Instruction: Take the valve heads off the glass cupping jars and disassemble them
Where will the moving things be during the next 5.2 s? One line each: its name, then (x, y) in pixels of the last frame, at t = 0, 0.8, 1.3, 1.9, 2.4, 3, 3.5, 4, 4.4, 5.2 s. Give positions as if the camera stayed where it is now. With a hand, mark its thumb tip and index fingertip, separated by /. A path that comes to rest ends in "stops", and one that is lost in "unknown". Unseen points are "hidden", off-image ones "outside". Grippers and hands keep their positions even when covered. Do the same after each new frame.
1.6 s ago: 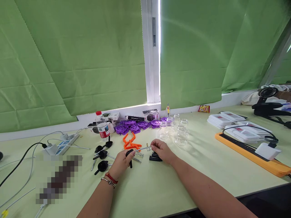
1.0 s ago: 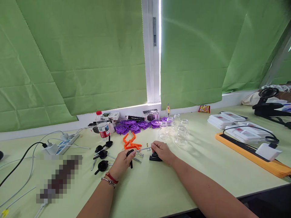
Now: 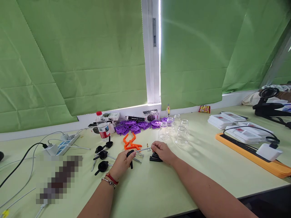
black valve head with metal rod: (130, 154) (130, 154) (130, 154) (130, 154) (130, 154) (130, 154) (129, 154) (104, 151) (104, 159) (107, 159)
left hand: (136, 151)/(132, 159) (136, 152)/(132, 159) (136, 152)/(131, 159) (136, 152)/(131, 159) (136, 152)/(132, 159) (136, 152)/(132, 159) (134, 151)/(132, 156) (109, 148)/(105, 155) (101, 149)/(97, 156) (99, 149)/(98, 152)

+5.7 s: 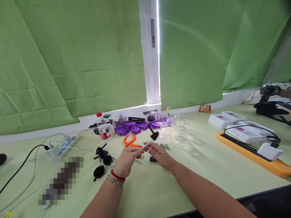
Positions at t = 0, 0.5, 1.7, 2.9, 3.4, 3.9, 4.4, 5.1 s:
black valve head with metal rod: (154, 136) (138, 145) (121, 151) (129, 146) stops
left hand: (143, 149)/(142, 154) (139, 152)/(133, 137) (130, 148)/(125, 150) (135, 145)/(133, 146) (136, 145)/(135, 147) stops
right hand: (149, 148)/(144, 147) (146, 156)/(146, 160) (149, 144)/(149, 144) (150, 144)/(151, 143) (150, 144)/(151, 143) (151, 143)/(151, 143) (151, 142)/(152, 145) (151, 141)/(151, 143)

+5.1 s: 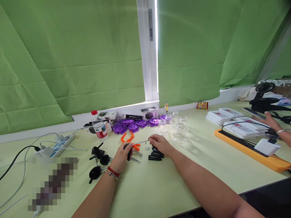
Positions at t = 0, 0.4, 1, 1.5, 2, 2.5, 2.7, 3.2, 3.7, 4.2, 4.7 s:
right hand: (149, 140)/(149, 141) (149, 141)/(150, 144) (149, 142)/(149, 142) (149, 140)/(150, 146) (148, 142)/(149, 143) (148, 142)/(150, 146) (148, 141)/(150, 147) (149, 142)/(149, 142) (149, 142)/(150, 145) stops

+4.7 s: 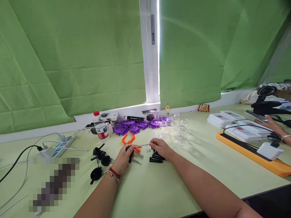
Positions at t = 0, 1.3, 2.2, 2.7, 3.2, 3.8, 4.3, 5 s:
black valve head with metal rod: (129, 148) (98, 155) (114, 149) stops
black valve head with metal rod: (97, 151) hidden (94, 153) (92, 144) (105, 144) (127, 145) (130, 151) (130, 152)
left hand: (135, 144)/(134, 149) (97, 144)/(92, 149) (99, 150)/(97, 148) (98, 144)/(94, 145) unknown
right hand: (150, 144)/(151, 147) (150, 143)/(150, 148) (152, 142)/(151, 145) (150, 146)/(150, 151) (152, 146)/(149, 150) (152, 138)/(152, 139) (150, 141)/(151, 142) (149, 146)/(150, 144)

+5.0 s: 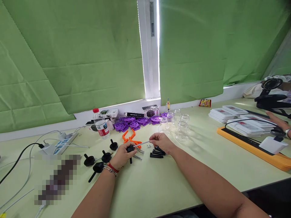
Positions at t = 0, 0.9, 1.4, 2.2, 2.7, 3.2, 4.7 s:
right hand: (149, 142)/(150, 140) (149, 143)/(151, 142) (150, 142)/(150, 143) (149, 140)/(152, 147) (149, 140)/(153, 146) (149, 140)/(153, 147) (150, 140)/(150, 143)

